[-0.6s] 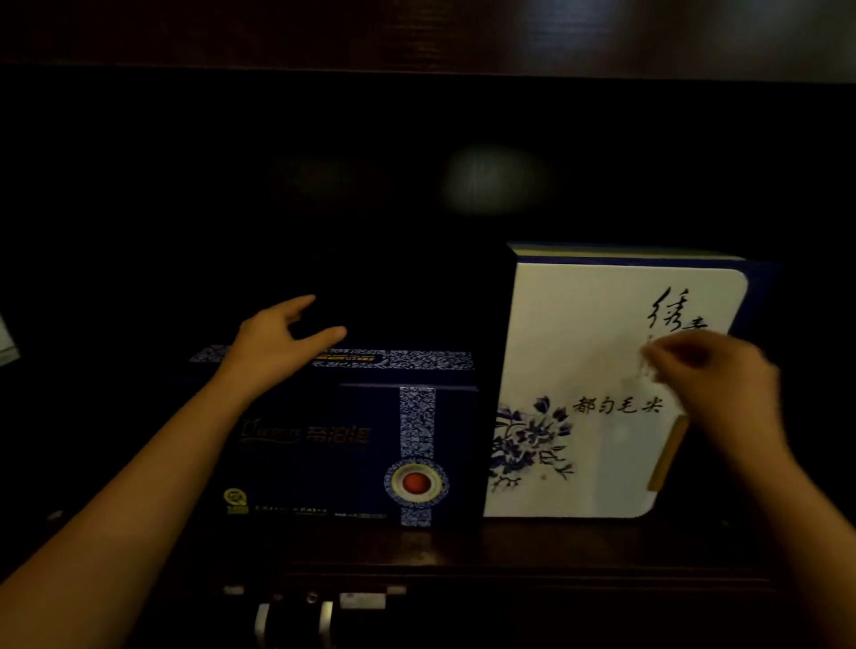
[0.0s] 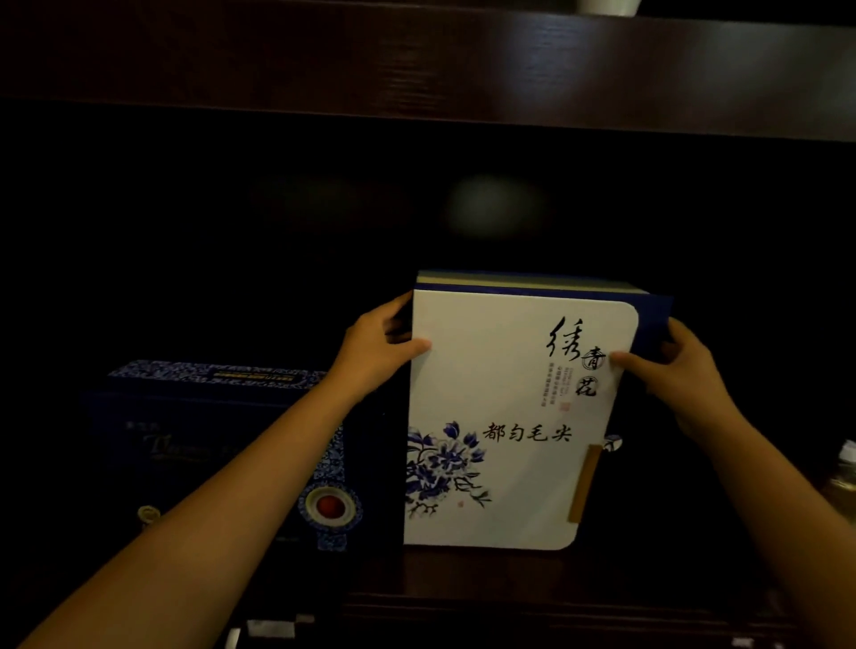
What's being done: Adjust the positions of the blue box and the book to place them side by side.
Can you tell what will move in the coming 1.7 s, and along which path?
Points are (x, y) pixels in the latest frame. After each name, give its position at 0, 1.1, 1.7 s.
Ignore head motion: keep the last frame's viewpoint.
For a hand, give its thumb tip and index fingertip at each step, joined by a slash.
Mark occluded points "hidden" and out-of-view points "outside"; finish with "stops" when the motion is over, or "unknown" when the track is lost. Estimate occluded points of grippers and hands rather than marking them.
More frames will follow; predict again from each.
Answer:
white and blue book-like tea box with floral print: (524, 419) (507, 425) (506, 430)
left hand: (427, 342)/(411, 286) (402, 339)/(386, 290) (401, 332)/(389, 296)

